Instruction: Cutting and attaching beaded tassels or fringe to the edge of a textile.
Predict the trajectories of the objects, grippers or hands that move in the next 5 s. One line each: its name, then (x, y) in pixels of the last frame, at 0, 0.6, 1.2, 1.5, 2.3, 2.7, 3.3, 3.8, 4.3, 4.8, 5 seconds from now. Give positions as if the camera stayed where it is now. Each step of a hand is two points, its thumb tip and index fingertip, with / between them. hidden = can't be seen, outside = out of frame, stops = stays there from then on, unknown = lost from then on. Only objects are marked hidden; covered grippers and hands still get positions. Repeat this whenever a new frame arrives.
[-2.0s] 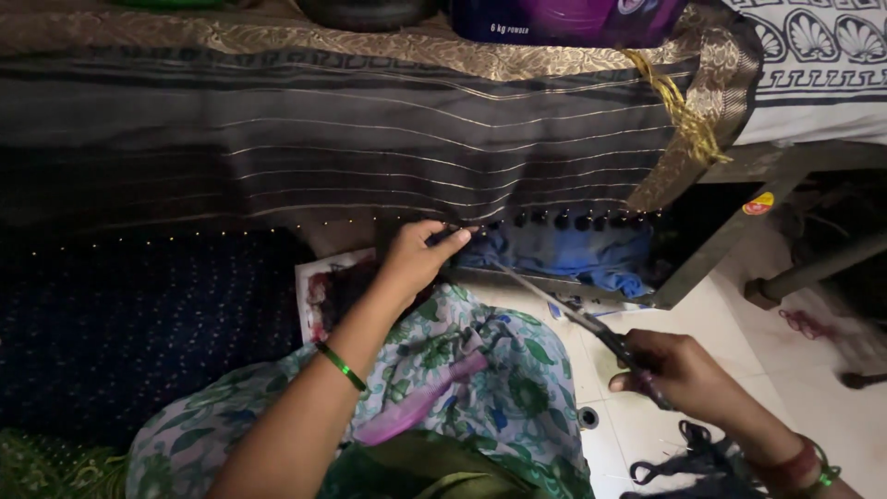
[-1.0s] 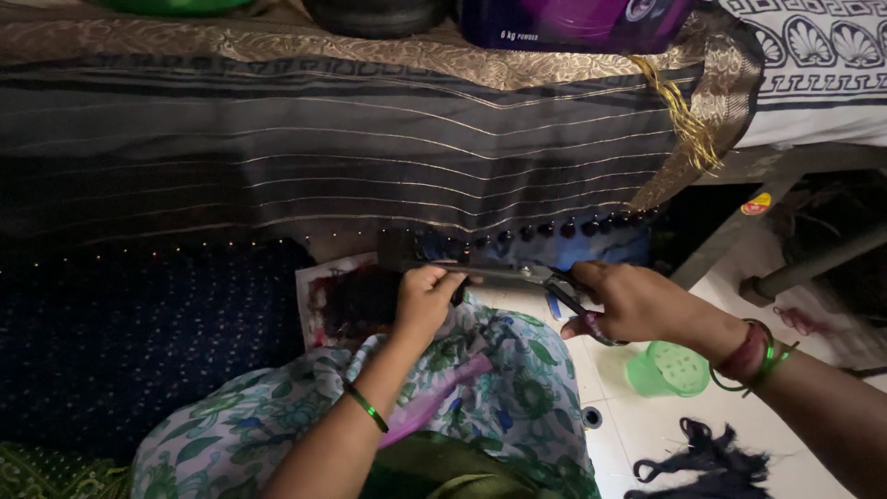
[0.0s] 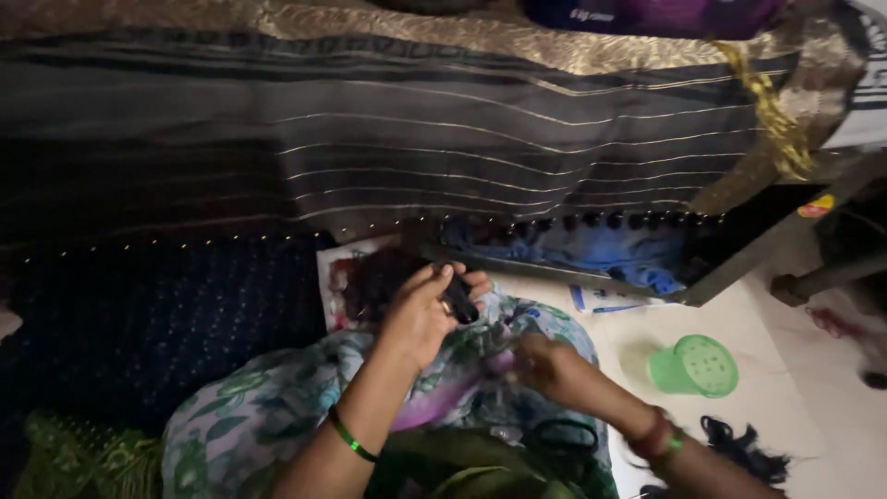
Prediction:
black thread bundle: (459, 297) (428, 292) (518, 309) (524, 335) (509, 286) (509, 287) (508, 289) (489, 291) (497, 307) (519, 294) (494, 303)
thin metal hook needle: hidden hidden (536, 298) (536, 312) (514, 268) (513, 269) (512, 272) (521, 271) (531, 269) (544, 264) (556, 252)
black saree with gold border: (443, 132) (443, 132) (443, 132) (428, 140) (443, 116) (439, 109) (443, 109) (436, 107) (440, 105) (442, 122) (441, 124)
left hand: (445, 269)/(459, 269) (416, 313)/(401, 274) (452, 321)/(452, 290) (487, 247)/(492, 241) (496, 296)/(493, 290) (498, 301)/(497, 296) (499, 301)/(499, 300) (498, 306)/(498, 303) (501, 268)/(514, 287) (520, 295)/(526, 313) (502, 260)/(514, 281)
right hand: (512, 379)/(501, 346) (440, 314)/(435, 308) (543, 296)/(543, 294) (530, 315)/(537, 313) (539, 294)/(516, 270) (529, 288)/(518, 270) (530, 289)/(518, 272) (521, 311)/(507, 284) (540, 280)/(537, 268) (559, 267)/(568, 258) (545, 279)/(544, 282)

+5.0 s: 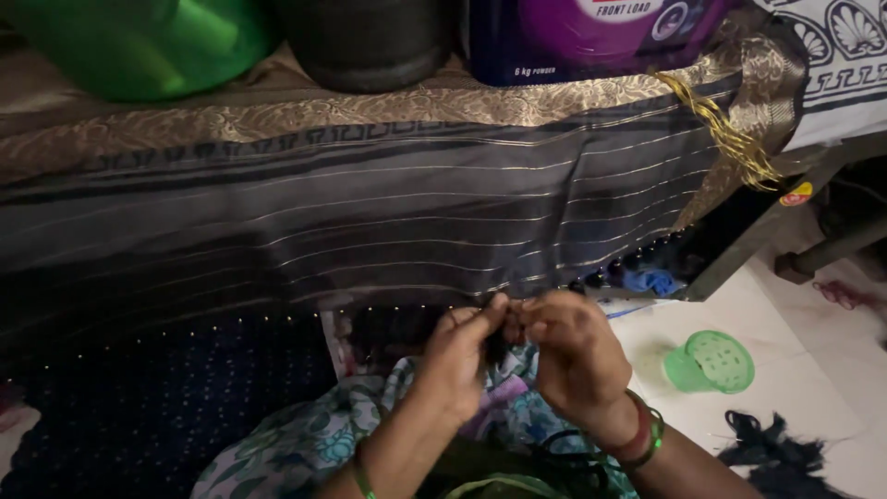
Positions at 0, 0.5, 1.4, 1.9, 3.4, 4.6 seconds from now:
black thread bundle: (496, 344) (516, 329) (489, 352) (500, 339) (480, 333) (485, 322)
thin metal hook needle: (548, 292) (575, 259) hidden hidden hidden hidden
left hand: (499, 300)/(513, 319) (505, 322)/(515, 334) (487, 339)/(507, 341) (477, 322)/(479, 316) (478, 326)/(496, 333) (480, 315)/(468, 299)
right hand: (539, 323)/(539, 328) (603, 241)/(613, 240) (526, 428)/(520, 400) (515, 322)/(500, 338) (502, 349)/(504, 335) (507, 312)/(492, 324)

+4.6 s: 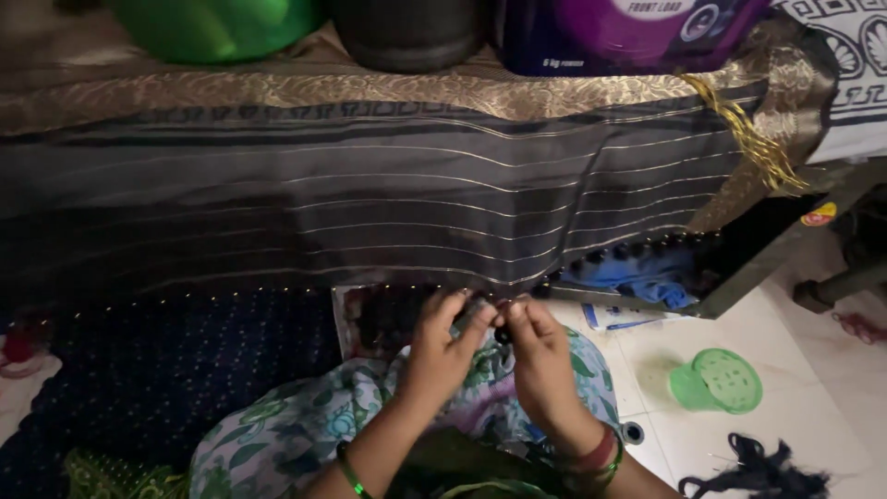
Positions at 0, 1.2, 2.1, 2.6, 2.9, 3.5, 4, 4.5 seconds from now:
black thread bundle: (491, 316) (483, 312) (504, 328) (499, 321) (491, 323) (495, 319) (524, 324) (486, 301)
black saree with gold border: (430, 183) (413, 189) (421, 181) (421, 171) (421, 173) (418, 173) (418, 178) (410, 174)
left hand: (486, 309)/(475, 293) (485, 313)/(489, 310) (493, 310)/(507, 313) (489, 301)/(502, 302) (491, 313)/(498, 305) (487, 298)/(504, 303) (509, 331)/(513, 332) (482, 313)/(485, 301)
right hand: (514, 308)/(498, 319) (740, 164)/(729, 162) (514, 370)/(514, 360) (587, 352)/(579, 335) (505, 367)/(473, 320) (593, 365)/(581, 323) (536, 316)/(528, 306) (479, 303)/(466, 290)

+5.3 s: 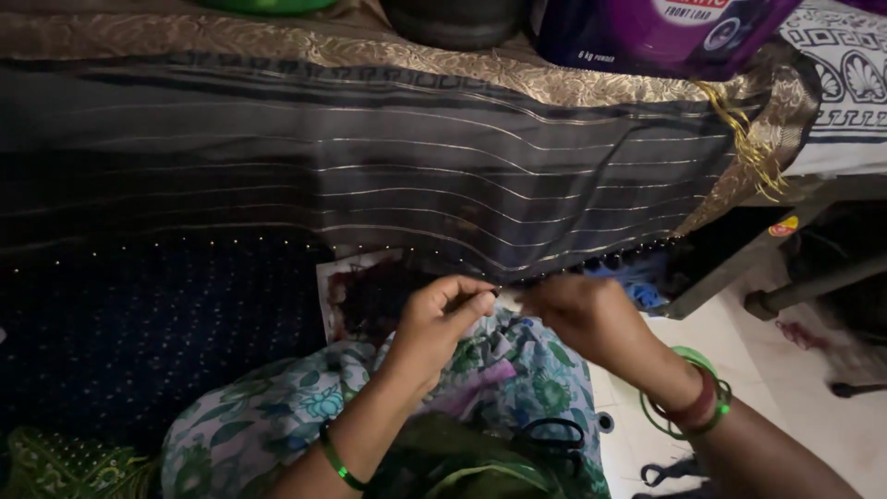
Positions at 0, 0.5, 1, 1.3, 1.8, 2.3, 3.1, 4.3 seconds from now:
black saree with gold border: (437, 159) (444, 160) (436, 163) (451, 174) (435, 167) stops
left hand: (487, 299)/(492, 293) (481, 305)/(481, 301) (482, 307)/(485, 296) (491, 310)/(484, 301) (495, 302)/(494, 293) (473, 278)/(475, 287) (480, 291)/(491, 296) (491, 308)/(491, 305)
right hand: (535, 307)/(527, 295) (497, 267)/(489, 266) (531, 316)/(516, 306) (495, 289)/(489, 285) (511, 293)/(510, 294) (512, 296)/(503, 293) (502, 297)/(499, 297) (522, 305)/(505, 285)

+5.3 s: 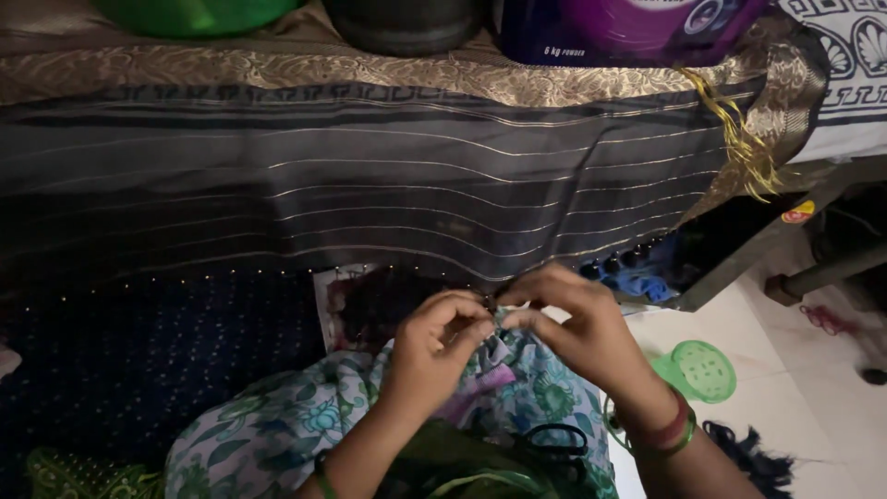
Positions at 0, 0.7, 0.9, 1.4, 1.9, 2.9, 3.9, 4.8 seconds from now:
black-handled scissors: (543, 446) (543, 446) (543, 446) (543, 446) (543, 446) (543, 446) hidden (570, 473)
black thread bundle: (491, 305) (491, 315) (490, 319) (480, 316) (484, 312) (493, 304) (492, 295) (467, 270)
black saree with gold border: (419, 172) (412, 171) (418, 176) (421, 173) (413, 172) (415, 173) (424, 160) (396, 155)
left hand: (489, 327)/(486, 319) (502, 341)/(501, 321) (476, 315)/(495, 277) (466, 292)/(464, 296) (488, 311)/(490, 304) (492, 311)/(484, 306) (487, 326)/(481, 321) (462, 274)/(455, 275)
right hand: (514, 307)/(514, 299) (501, 325)/(497, 325) (503, 316)/(498, 319) (523, 318)/(493, 305) (508, 328)/(502, 315) (517, 313)/(506, 302) (500, 332)/(498, 326) outside/(575, 479)

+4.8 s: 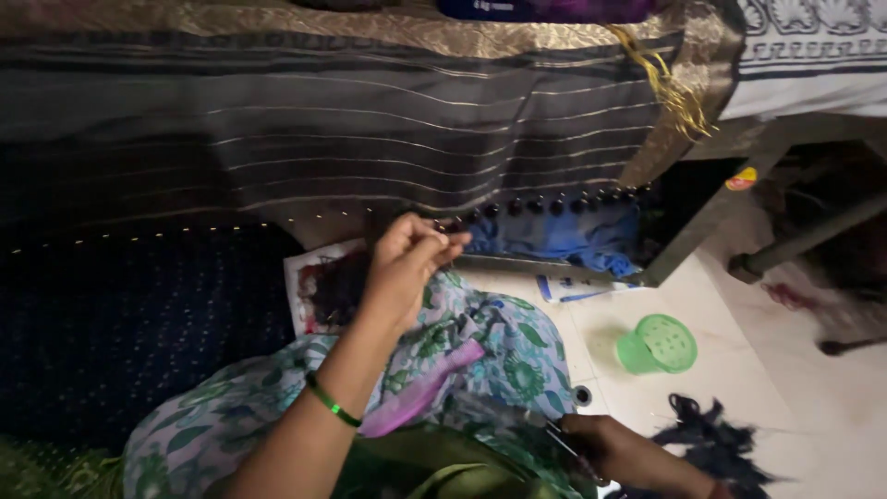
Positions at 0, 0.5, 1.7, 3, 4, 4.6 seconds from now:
black-handled scissors: (552, 434) (538, 329) (535, 267) hidden (573, 376) (573, 376)
black thread bundle: (446, 233) (453, 245) (444, 261) (380, 279) (355, 316) hidden
thin metal hook needle: hidden hidden hidden (399, 301) hidden (640, 348)
black saree with gold border: (374, 118) (402, 110) (403, 119) (372, 142) stops
left hand: (442, 237)/(435, 238) (441, 251)/(437, 256) (450, 259)/(453, 261) (369, 267)/(381, 269) (344, 301)/(353, 296) (336, 309)/(324, 285)
right hand: (588, 473)/(557, 441) (576, 389)/(580, 387) (552, 330)/(581, 287) (415, 315)/(398, 294) (375, 345)/(363, 335) (637, 354)/(644, 354)

